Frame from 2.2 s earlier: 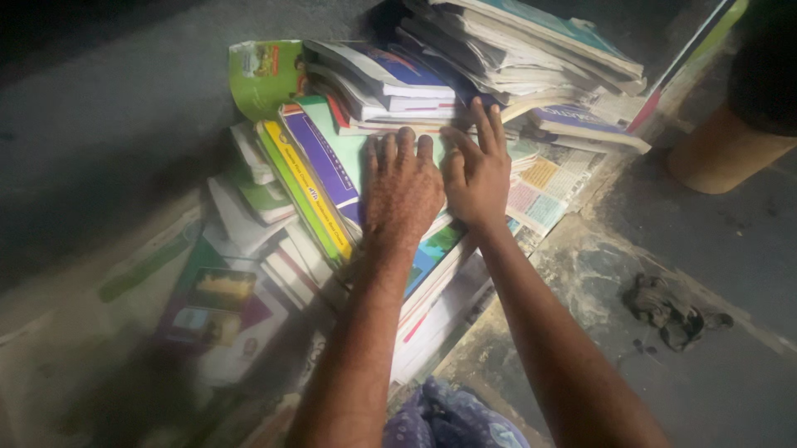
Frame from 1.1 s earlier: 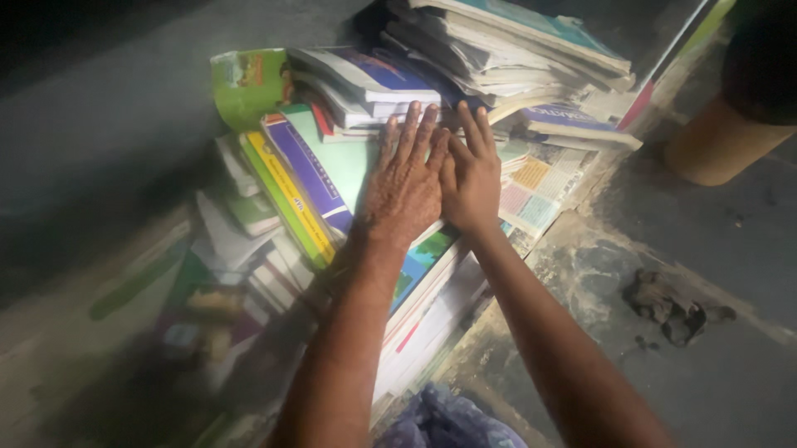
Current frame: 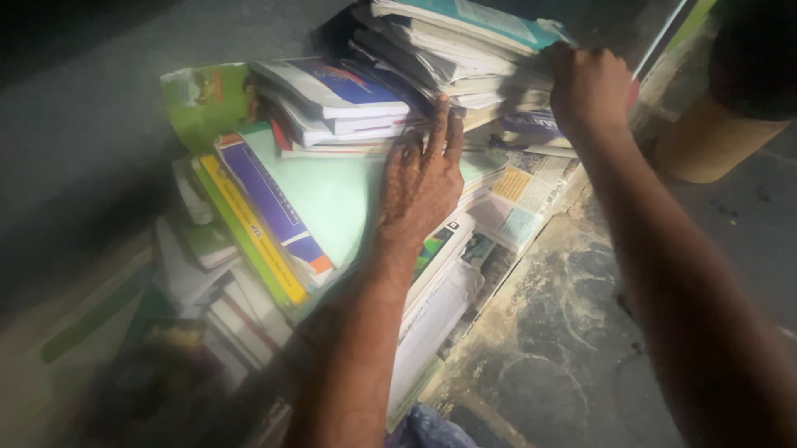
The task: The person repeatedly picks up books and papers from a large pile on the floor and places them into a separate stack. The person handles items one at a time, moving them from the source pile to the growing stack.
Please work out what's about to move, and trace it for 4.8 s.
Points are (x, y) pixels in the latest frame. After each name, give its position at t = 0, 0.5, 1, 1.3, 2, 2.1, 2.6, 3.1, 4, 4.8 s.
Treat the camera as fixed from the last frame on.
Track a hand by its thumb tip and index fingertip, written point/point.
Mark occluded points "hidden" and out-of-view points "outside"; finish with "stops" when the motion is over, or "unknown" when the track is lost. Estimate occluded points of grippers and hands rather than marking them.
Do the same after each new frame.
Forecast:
teal notebook with heart picture: (479, 21) (508, 38) (569, 117) (625, 200) (635, 316) (627, 312) (596, 312) (584, 318) (569, 333) (561, 349)
left hand: (446, 163)/(450, 114) (466, 167)/(449, 114) (474, 218)/(459, 201) (513, 272)/(504, 246) (564, 311)/(544, 297) (557, 317)/(538, 299) (541, 330)/(532, 310) (556, 357)/(529, 336) (559, 378)/(533, 348) (599, 277)/(573, 246)
right hand: (569, 69)/(552, 57) (548, 112)/(553, 115) (690, 170)/(674, 181) (795, 231)/(751, 234) (685, 363)/(699, 350) (675, 357)/(691, 347) (635, 338)/(648, 333) (616, 345)/(628, 338) (591, 382)/(607, 379) (605, 316)/(615, 302)

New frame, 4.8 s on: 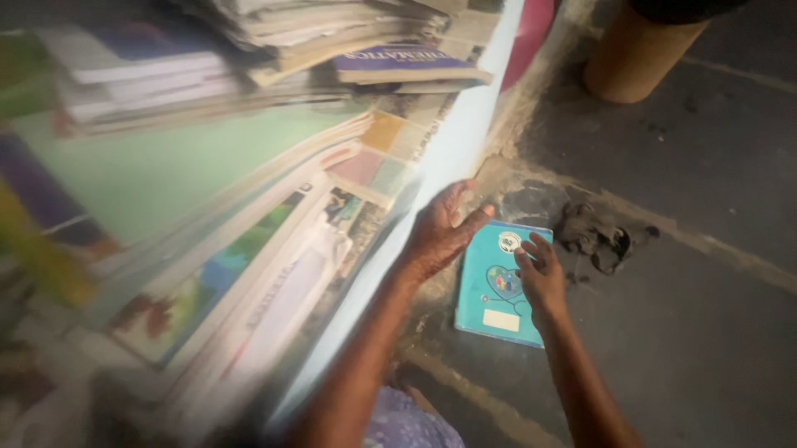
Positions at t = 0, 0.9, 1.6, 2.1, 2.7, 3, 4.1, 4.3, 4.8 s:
cream coverless book: outside outside outside outside outside (258, 41) (478, 199) (509, 216) (519, 246)
left hand: (489, 211)/(471, 182) (209, 51)/(197, 30) (302, 104)/(267, 32) (301, 107)/(262, 31) (295, 94)/(270, 66) (270, 119)/(301, 111) (440, 219)/(426, 209) (467, 230)/(456, 214) (475, 269)/(463, 249)
right hand: (519, 250)/(531, 234) (288, 79)/(281, 34) outside outside (311, 74)/(279, 57) (306, 163)/(269, 150) (539, 224)/(542, 218) (561, 246)/(556, 244) (563, 269)/(552, 274)

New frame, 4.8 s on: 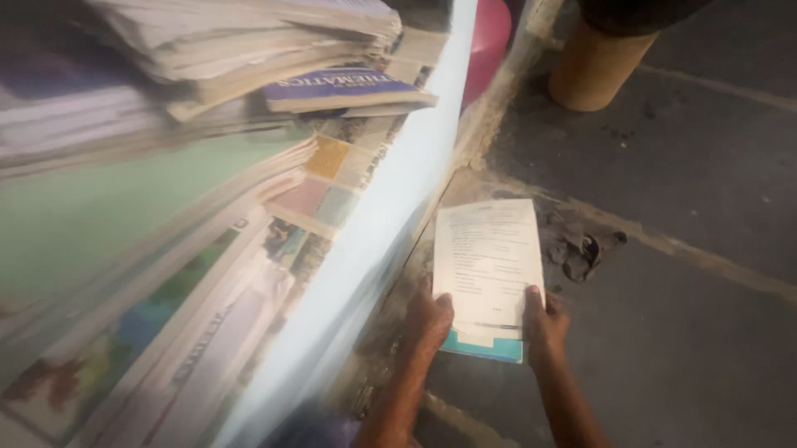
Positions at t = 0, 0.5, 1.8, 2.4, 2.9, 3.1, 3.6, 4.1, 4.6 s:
cream coverless book: (488, 268) (474, 284) (463, 305) stops
white and pink chemistry booklet: (280, 10) (280, 10) (280, 10) (280, 10) (280, 10) (280, 10) outside outside outside
left hand: (444, 296)/(431, 275) (429, 311)/(420, 290) (393, 229)/(417, 217) (281, 214)/(318, 177) outside/(20, 161) outside/(11, 133) (115, 156)/(97, 124) (130, 157)/(102, 120) (127, 162)/(89, 120)
right hand: (534, 289)/(524, 294) (517, 293)/(514, 301) (589, 218)/(556, 205) (464, 170)/(422, 153) (130, 217)/(139, 204) (69, 198)/(99, 189) (115, 24)/outside outside outside

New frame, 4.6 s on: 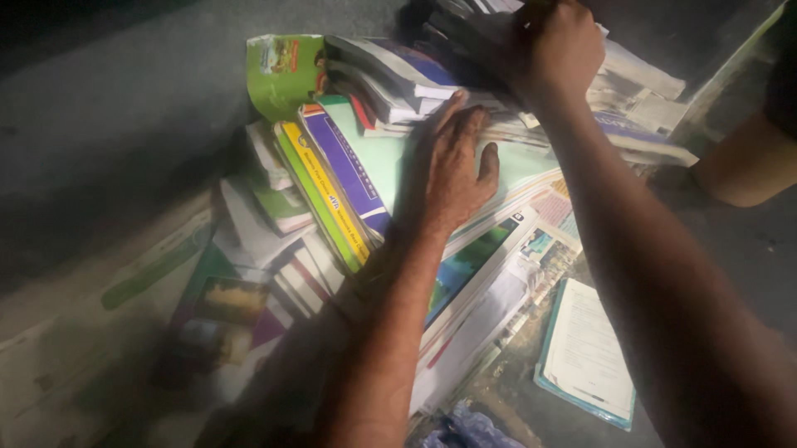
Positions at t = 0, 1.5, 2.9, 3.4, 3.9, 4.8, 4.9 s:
white and pink chemistry booklet: (610, 52) (592, 101) (586, 130) (586, 139) (626, 138) (623, 183) (614, 189)
white printed paper booklet: hidden (529, 53) (655, 102) stops
teal LEAP book: hidden (499, 47) (756, 25) stops
left hand: (491, 144)/(480, 107) (478, 145)/(457, 100) (472, 140)/(470, 106) (474, 138)/(472, 99) (470, 153)/(489, 90) (523, 165)/(502, 143) (513, 151)/(496, 143)
right hand: (530, 22)/(531, 18) (498, 216)/(552, 130) (555, 236)/(552, 193) (615, 210)/(589, 170) (676, 240)/(672, 186) (721, 220)/(667, 194) (711, 241)/(655, 213)

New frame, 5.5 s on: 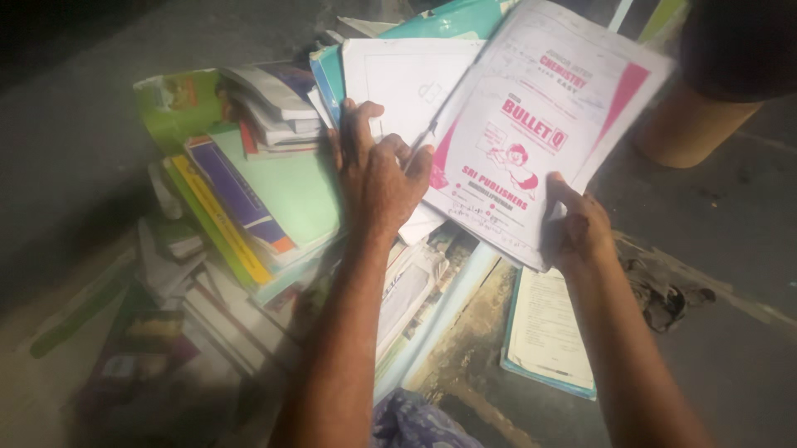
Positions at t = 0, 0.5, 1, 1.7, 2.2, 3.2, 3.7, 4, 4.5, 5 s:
white and pink chemistry booklet: (538, 134) (516, 140) (536, 146) (597, 204) (574, 300) (573, 332) stops
white printed paper booklet: (401, 87) (401, 87) (401, 87) (401, 87) (401, 87) (401, 87) (476, 117) (475, 101) (494, 115) (583, 137)
left hand: (428, 151)/(407, 156) (420, 145)/(404, 138) (438, 157)/(444, 127) (520, 210)/(487, 136) (512, 216)/(491, 137) (485, 194)/(479, 145) (424, 180)/(386, 154) (430, 189)/(412, 158) (451, 205)/(460, 153) (443, 196)/(450, 156)
right hand: (549, 181)/(550, 168) (536, 202)/(554, 167) (546, 206)/(563, 176) (603, 257)/(610, 235) (593, 324)/(599, 315) (499, 219)/(492, 181) (512, 187)/(494, 174) (516, 179)/(515, 161) (515, 180)/(523, 164) (568, 195)/(582, 171)

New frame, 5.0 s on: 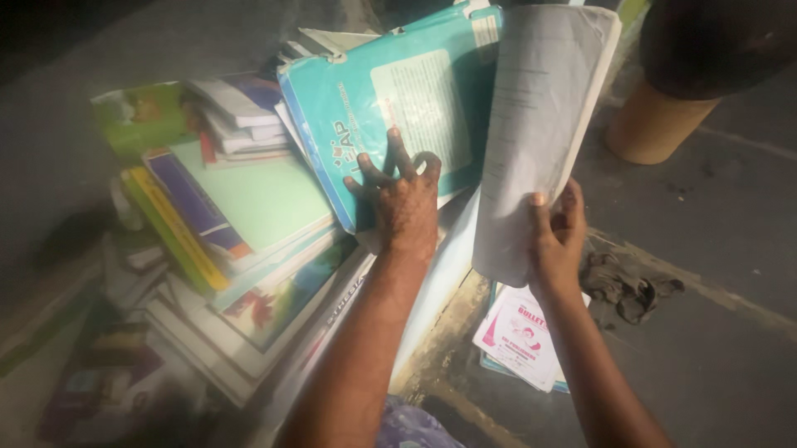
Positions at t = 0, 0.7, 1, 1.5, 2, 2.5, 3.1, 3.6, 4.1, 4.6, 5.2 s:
white printed paper booklet: (542, 137) (557, 282) (539, 300) (507, 309) (507, 309) (507, 309) (507, 309) (507, 309) (507, 309) (507, 309) hidden
teal LEAP book: (396, 118) (396, 118) (396, 118) (396, 118) (428, 130) (447, 139) (478, 122) (520, 124) (511, 167) (578, 211) (565, 285)
left hand: (418, 197)/(423, 157) (415, 200)/(425, 156) (412, 205)/(429, 155) (429, 208)/(438, 158) (451, 219)/(446, 219) (380, 151)/(334, 101) (408, 165)/(385, 130) (428, 167)/(402, 140) (439, 208)/(408, 191) (500, 241)/(475, 221) (500, 298)/(489, 280)
right hand: (536, 195)/(550, 171) (574, 281)/(589, 267) (575, 316)/(583, 305) (516, 243)/(519, 235) (481, 205)/(460, 201) (473, 219)/(481, 204) (515, 194)/(553, 162) (521, 201)/(543, 170) (543, 217)/(562, 191) (598, 255)/(612, 240) (596, 312)/(592, 312)

